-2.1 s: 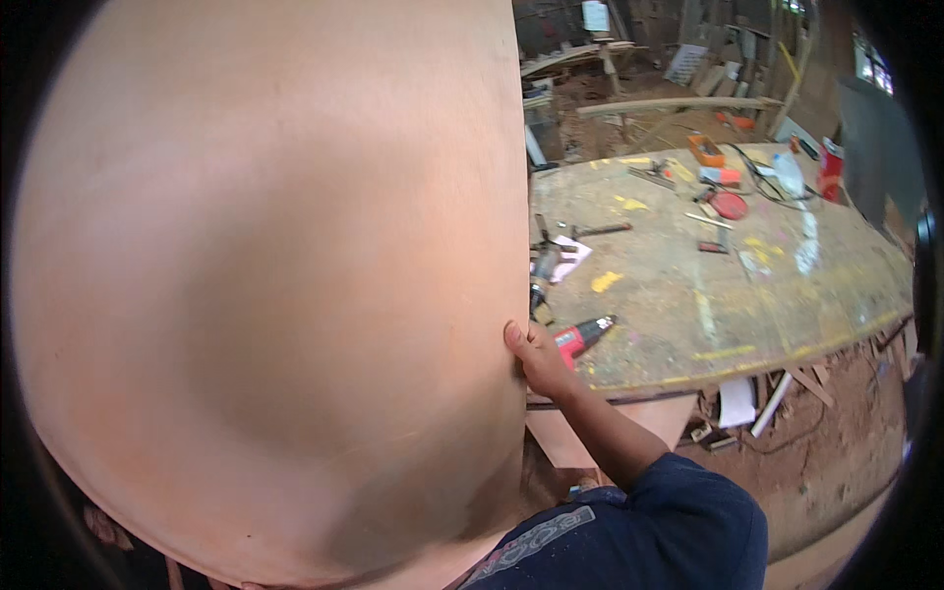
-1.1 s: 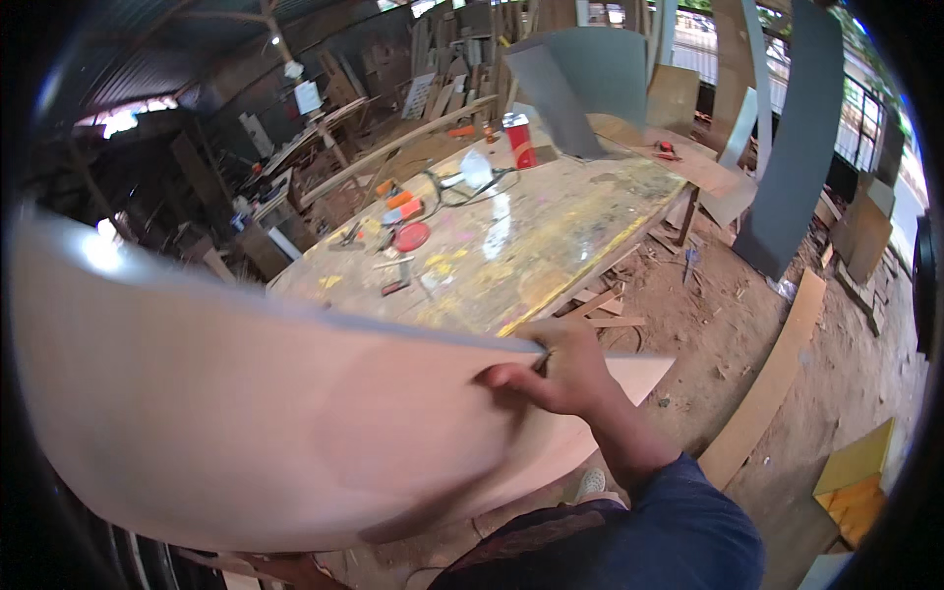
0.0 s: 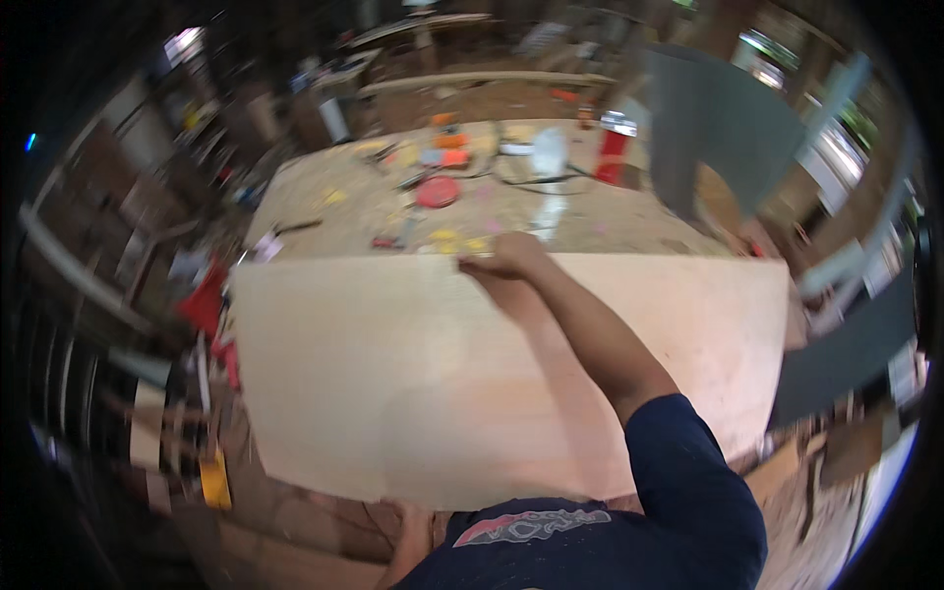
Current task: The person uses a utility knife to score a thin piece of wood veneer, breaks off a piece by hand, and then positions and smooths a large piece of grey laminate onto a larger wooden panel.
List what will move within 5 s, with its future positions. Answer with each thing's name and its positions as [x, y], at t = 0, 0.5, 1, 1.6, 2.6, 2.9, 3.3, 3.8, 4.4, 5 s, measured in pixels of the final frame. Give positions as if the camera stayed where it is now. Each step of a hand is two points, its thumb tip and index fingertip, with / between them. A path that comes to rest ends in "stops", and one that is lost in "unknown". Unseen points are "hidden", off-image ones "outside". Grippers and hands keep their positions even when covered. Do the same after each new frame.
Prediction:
large plywood panel: [501, 376] [480, 382] [505, 365] [514, 360] [604, 171] [631, 233] [548, 345] [567, 334] [585, 321] [532, 329]
left hand: [382, 481]/[402, 463] [414, 506]/[427, 489] [424, 489]/[439, 477] [433, 483]/[451, 459] [320, 409]/[314, 390] [315, 307]/[300, 292] [462, 245]/[428, 251] [503, 241]/[477, 244] [517, 247]/[501, 243] [380, 438]/[360, 450]
right hand: [459, 265]/[492, 258] [470, 279]/[504, 275] [476, 270]/[506, 270] [469, 261]/[504, 262] [826, 275]/[798, 261] [723, 370]/[699, 360] [658, 422]/[639, 415] [648, 411]/[639, 414] [670, 390]/[651, 399] [674, 391]/[654, 395]

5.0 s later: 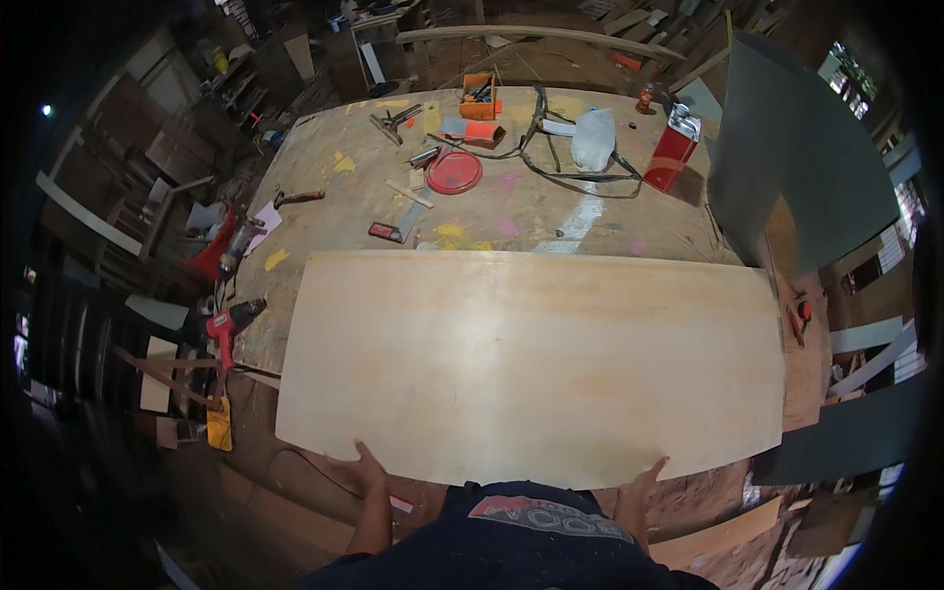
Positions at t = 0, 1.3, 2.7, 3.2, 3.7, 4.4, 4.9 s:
large plywood panel: [531, 361] [516, 334] stops
small wooden panel with grey edging: [263, 381] [263, 381] [263, 381] [264, 397] [267, 432] [224, 467] [271, 515]
left hand: [353, 444]/[335, 450] [384, 435]/[393, 433] [289, 522]/[291, 525] [276, 513]/[278, 516] [239, 456]/[242, 456] [221, 400]/[227, 403] [212, 441]/[211, 419]
right hand: [668, 456]/[649, 448] [656, 420]/[676, 427] [292, 435]/[290, 415] [292, 408]/[290, 385] [291, 448]/[291, 441] [226, 516]/[227, 506] [328, 581]/[355, 584]

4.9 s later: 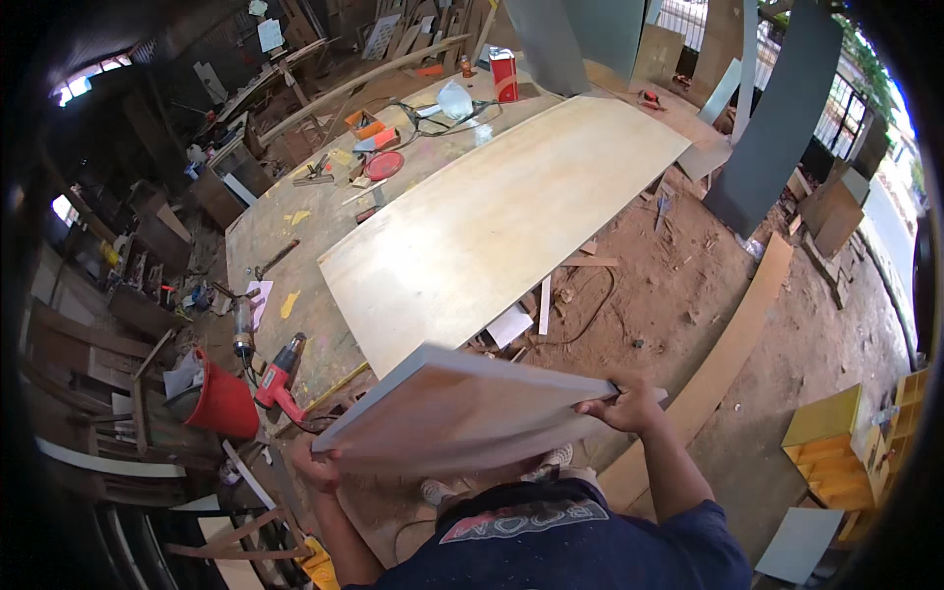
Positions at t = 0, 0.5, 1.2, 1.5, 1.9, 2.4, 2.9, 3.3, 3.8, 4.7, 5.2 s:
small wooden panel with grey edging: [465, 416] [479, 437] [384, 459] [365, 452] [365, 444] [370, 429] [368, 432] [368, 432] hidden hidden hidden
large grey laminate sheet: [568, 32] [568, 32] [568, 32] [568, 32] [568, 32] [568, 32] [568, 32] [568, 32] [568, 32] [568, 32] [559, 4]
left hand: [339, 450]/[321, 445] [406, 474]/[388, 472] [322, 477]/[325, 475] [308, 468]/[314, 470] [309, 462]/[315, 467] [309, 452]/[309, 450] [332, 444]/[327, 446] [473, 325]/[466, 318] [581, 197]/[576, 192] [573, 50]/[539, 48] [562, 56]/[545, 50]
right hand: [574, 411]/[592, 393] [517, 426]/[527, 407] [403, 456]/[411, 445] [381, 449]/[383, 440] [364, 440]/[364, 436] [375, 441]/[367, 427] [523, 460]/[523, 450] [586, 372]/[591, 369] [658, 227]/[659, 228] [639, 30]/[644, 25] [643, 35]/[644, 30]

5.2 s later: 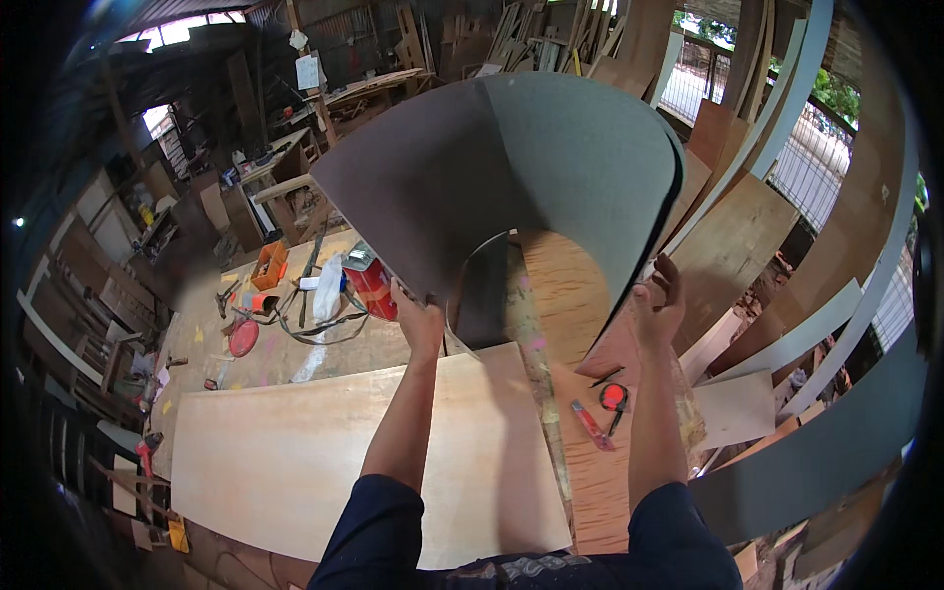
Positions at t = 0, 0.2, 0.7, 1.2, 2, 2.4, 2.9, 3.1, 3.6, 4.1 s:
large grey laminate sheet: [465, 162] [473, 162] [489, 164] [491, 156] [501, 37] [277, 96] [114, 251] [83, 320] [179, 446] [292, 488]
left hand: [429, 292]/[396, 275] [430, 298]/[401, 271] [409, 294]/[388, 272] [387, 280]/[375, 266] [323, 254]/[316, 240] [195, 258]/[196, 258] [73, 416]/[82, 416] [77, 481]/[82, 469] unknown
right hand: [637, 285]/[662, 258] [615, 289]/[656, 259] [650, 292]/[664, 269] [671, 273]/[678, 262] [756, 204]/[750, 205] [839, 131]/[823, 128] unknown

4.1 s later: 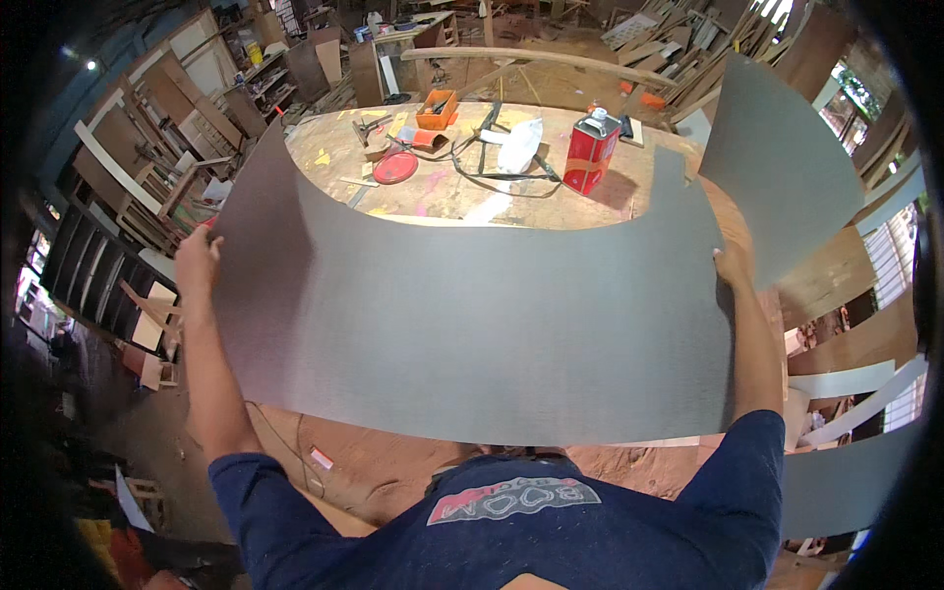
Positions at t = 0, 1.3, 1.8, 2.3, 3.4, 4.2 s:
large grey laminate sheet: [479, 324] [399, 311] [400, 309] [395, 302] [385, 323] [400, 305]
left hand: [209, 241]/[197, 234] [273, 358]/[246, 356] [282, 368]/[272, 375] [276, 377]/[270, 387] [335, 400]/[334, 408] [329, 405]/[327, 411]
right hand: [713, 250]/[722, 237] [470, 318]/[487, 290] [477, 246]/[494, 226] [466, 241]/[487, 223] stops

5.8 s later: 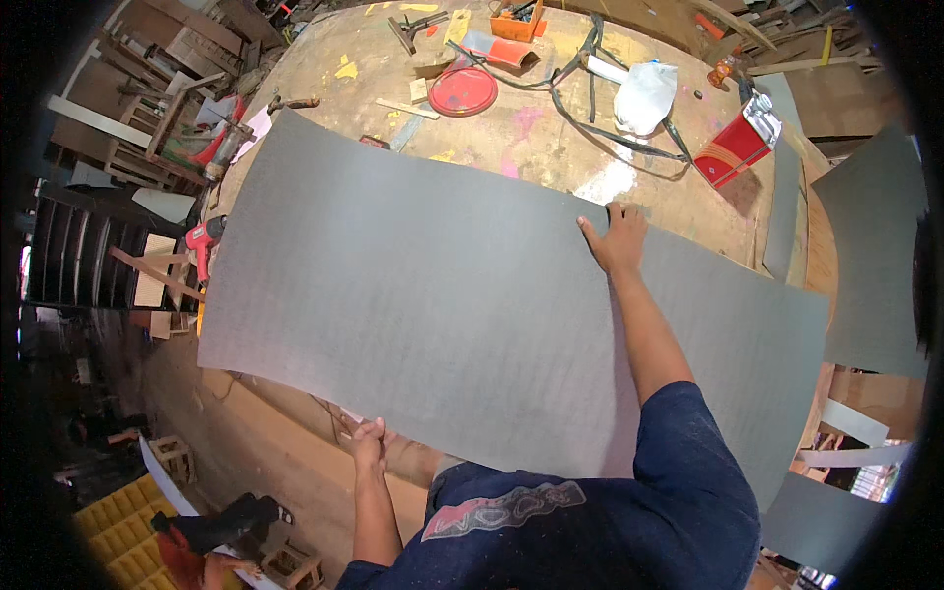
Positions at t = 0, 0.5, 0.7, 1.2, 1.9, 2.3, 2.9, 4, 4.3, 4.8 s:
large grey laminate sheet: [494, 302] [476, 308] [455, 309] [451, 302] [461, 328] [472, 334] [441, 317] [391, 286] [462, 304] [517, 322]
left hand: [379, 418]/[379, 423] [386, 413]/[386, 418] [389, 410]/[390, 415] [399, 404]/[398, 410] [338, 384]/[326, 365] [318, 447]/[318, 446] [255, 295]/[232, 278] [255, 332]/[256, 332] [251, 333]/[253, 345] [239, 310]/[239, 327]
right hand: [584, 220]/[611, 211] [585, 218]/[613, 203] [584, 216]/[608, 198] [527, 287]/[550, 255] [445, 402]/[453, 366] [427, 403]/[433, 365] [438, 403]/[447, 364] [425, 401]/[446, 365] [483, 391]/[515, 372] [700, 467]/[710, 474]

